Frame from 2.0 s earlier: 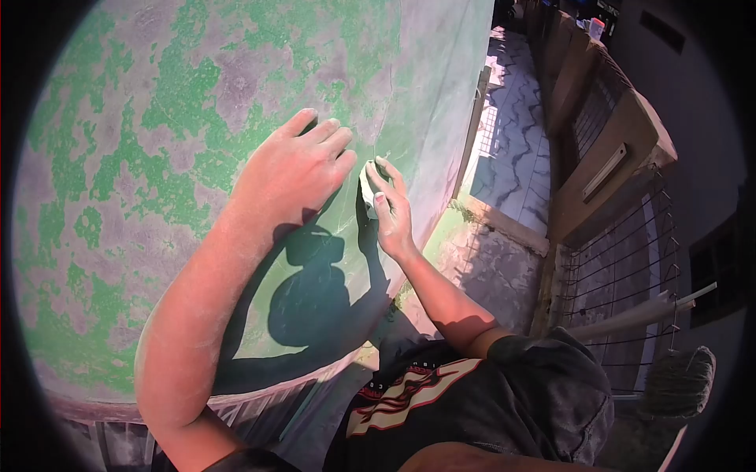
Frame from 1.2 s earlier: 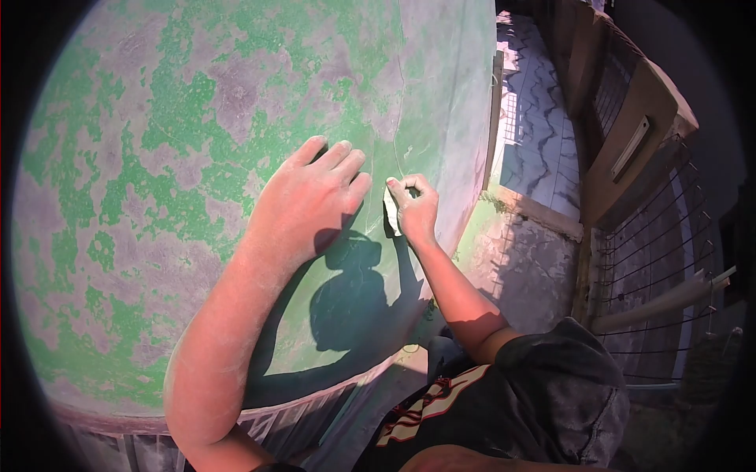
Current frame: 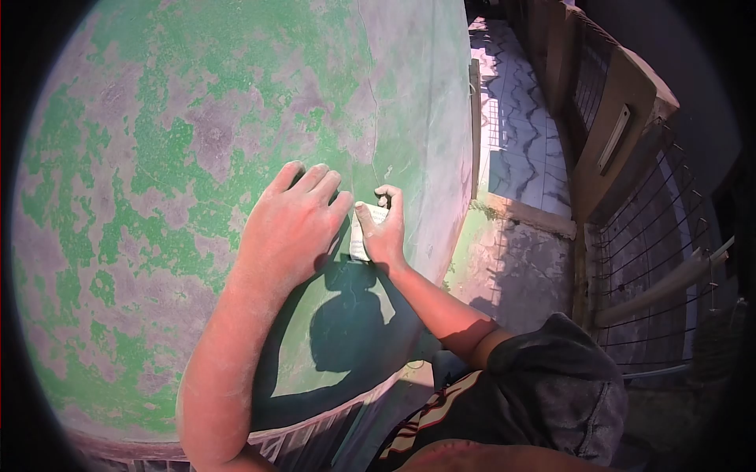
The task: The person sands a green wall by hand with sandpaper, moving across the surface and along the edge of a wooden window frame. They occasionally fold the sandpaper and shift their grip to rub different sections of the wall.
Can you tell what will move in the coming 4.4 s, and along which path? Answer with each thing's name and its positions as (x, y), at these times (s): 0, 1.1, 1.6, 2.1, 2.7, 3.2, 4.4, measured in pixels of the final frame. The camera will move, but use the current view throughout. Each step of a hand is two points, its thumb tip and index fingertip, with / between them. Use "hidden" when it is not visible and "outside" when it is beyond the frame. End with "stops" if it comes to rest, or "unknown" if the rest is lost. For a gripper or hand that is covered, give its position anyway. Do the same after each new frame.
piece of sandpaper: (365, 230) (388, 178) (388, 175) (384, 179) (370, 205) (375, 216) (405, 157)
left hand: (327, 218)/(333, 204) (317, 202)/(324, 183) (316, 205)/(327, 180) (324, 206)/(328, 182) (327, 202)/(333, 172) (311, 222)/(337, 168) (330, 207)/(338, 189)
right hand: (357, 206)/(378, 194) (373, 155)/(402, 143) (377, 152)/(404, 143) (366, 168)/(394, 151) (352, 195)/(378, 171) (354, 214)/(385, 185) (386, 157)/(417, 145)

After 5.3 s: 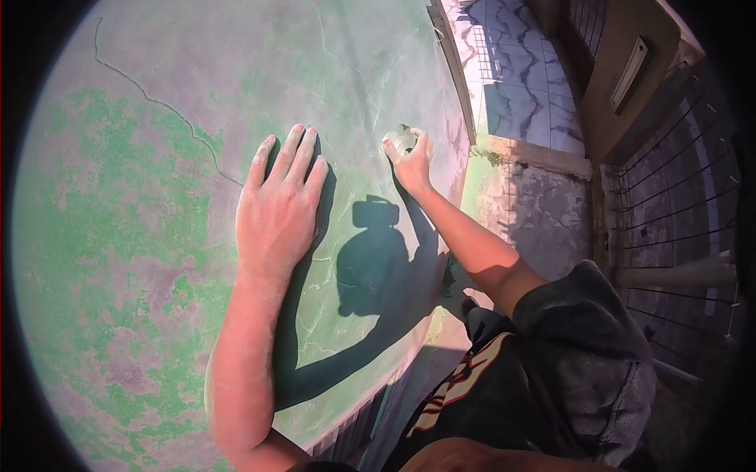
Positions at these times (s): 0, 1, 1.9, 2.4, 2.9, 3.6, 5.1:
piece of sandpaper: (400, 142) (376, 116) (307, 88) (281, 121) (283, 161) (307, 74) (284, 373)
left hand: (311, 184)/(314, 160) (263, 183)/(264, 145) (211, 214)/(165, 125) (215, 208)/(159, 127) (202, 226)/(167, 150) (185, 209)/(159, 165) (221, 471)/outside
right hand: (376, 151)/(404, 132) (357, 122)/(401, 86) (274, 117)/(335, 35) (259, 159)/(293, 68) (267, 193)/(283, 109) (280, 98)/(323, 36) (282, 382)/(269, 350)

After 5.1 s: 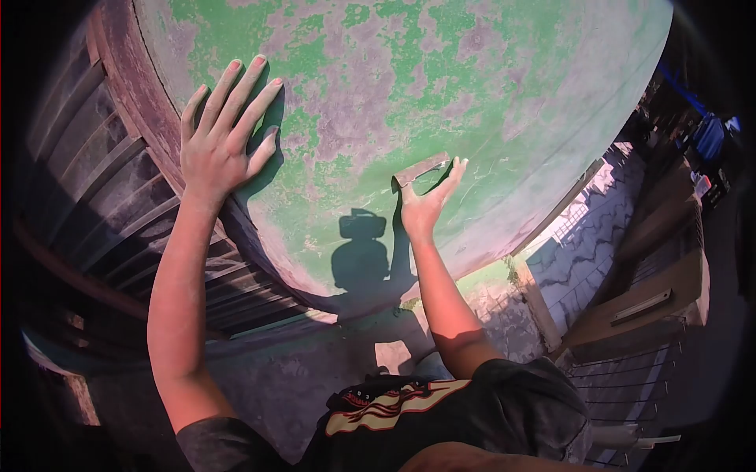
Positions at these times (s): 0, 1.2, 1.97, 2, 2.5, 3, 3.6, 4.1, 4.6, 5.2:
piece of sandpaper: (423, 170) (433, 119) (400, 169) (390, 160) (359, 139) (349, 134) (373, 220) (410, 219) (399, 198) (315, 168)
left hand: (265, 128)/(277, 80) (268, 134)/(275, 93) (270, 137)/(266, 95) (268, 136)/(264, 93) (273, 140)/(267, 100) (308, 166)/(293, 135) (372, 222)/(370, 203) (382, 211)/(383, 205) (390, 213)/(377, 168) (236, 154)/(190, 124)
right hand: (395, 175)/(456, 149) (405, 130)/(468, 114) (378, 171)/(427, 144) (372, 165)/(421, 135) (342, 155)/(412, 111) (352, 141)/(373, 128) (379, 261)/(366, 215) (403, 233)/(396, 216) (385, 210)/(383, 175) (311, 172)/(318, 136)

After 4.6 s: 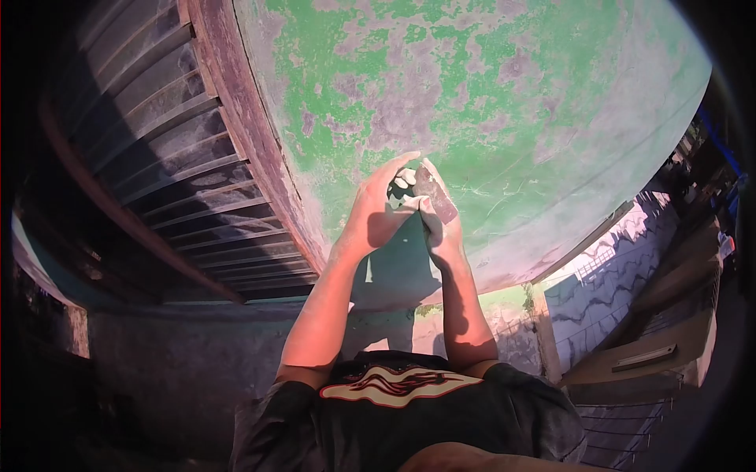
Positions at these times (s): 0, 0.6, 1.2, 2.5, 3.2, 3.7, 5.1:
piece of sandpaper: (430, 192) (363, 155) (317, 138) (339, 126) (332, 153) (313, 145) (313, 100)
left hand: (420, 202)/(415, 163) (298, 129)/(264, 96) (293, 135)/(277, 103) (288, 138)/(273, 109) (286, 138)/(263, 104) (267, 109)/(251, 74) (295, 127)/(252, 84)
right hand: (416, 200)/(420, 172) (359, 158)/(371, 128) (308, 151)/(326, 119) (321, 113)/(393, 80) (315, 143)/(370, 107) (295, 140)/(346, 97) (290, 104)/(347, 63)

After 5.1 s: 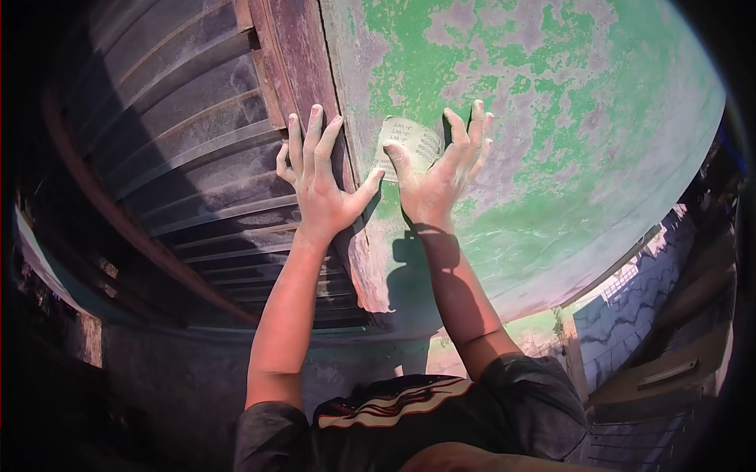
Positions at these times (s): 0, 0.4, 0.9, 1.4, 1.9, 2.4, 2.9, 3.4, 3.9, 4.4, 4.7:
piece of sandpaper: (409, 146) (418, 99) (425, 103) (440, 96) (448, 94) (448, 104) (439, 101) (433, 88) (417, 130) (409, 123) (412, 132)
left hand: (378, 171)/(336, 118) (394, 123)/(331, 55) (405, 124)/(327, 54) (420, 118)/(341, 45) (433, 123)/(356, 43) (442, 135)/(370, 56) (398, 120)/(355, 44) (358, 84)/(339, 32) (353, 85)/(340, 35) stops
right hand: (379, 147)/(449, 108) (395, 98)/(470, 65) (410, 113)/(474, 88) (422, 110)/(492, 88) (435, 114)/(498, 94) (445, 125)/(503, 108) (439, 109)/(450, 74) (424, 64)/(463, 51) (401, 104)/(437, 95) (391, 101)/(430, 103) (395, 105)/(446, 99)

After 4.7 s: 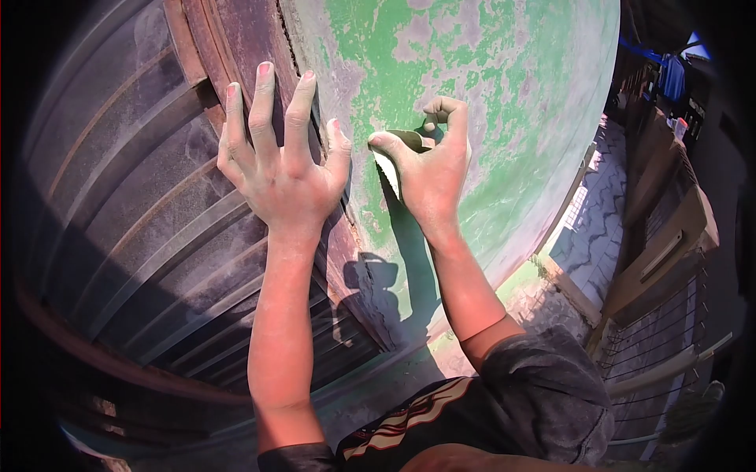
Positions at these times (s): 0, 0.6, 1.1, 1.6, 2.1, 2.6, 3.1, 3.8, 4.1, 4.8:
piece of sandpaper: (397, 153) (388, 141) (388, 154) (393, 165) (393, 105) (392, 87) (380, 138) (415, 145) (400, 158) (390, 147)
left hand: (330, 125)/(313, 75) (330, 127)/(314, 80) (327, 131)/(311, 85) (326, 133)/(314, 90) (324, 133)/(313, 90) (319, 138)/(310, 96) stops
right hand: (371, 133)/(419, 113) (363, 121)/(414, 106) (365, 135)/(407, 120) (366, 149)/(406, 129) (373, 112)/(389, 67) (363, 105)/(395, 54) (352, 152)/(387, 103) (417, 121)/(418, 113) (384, 180)/(405, 137) (379, 144)/(396, 158)

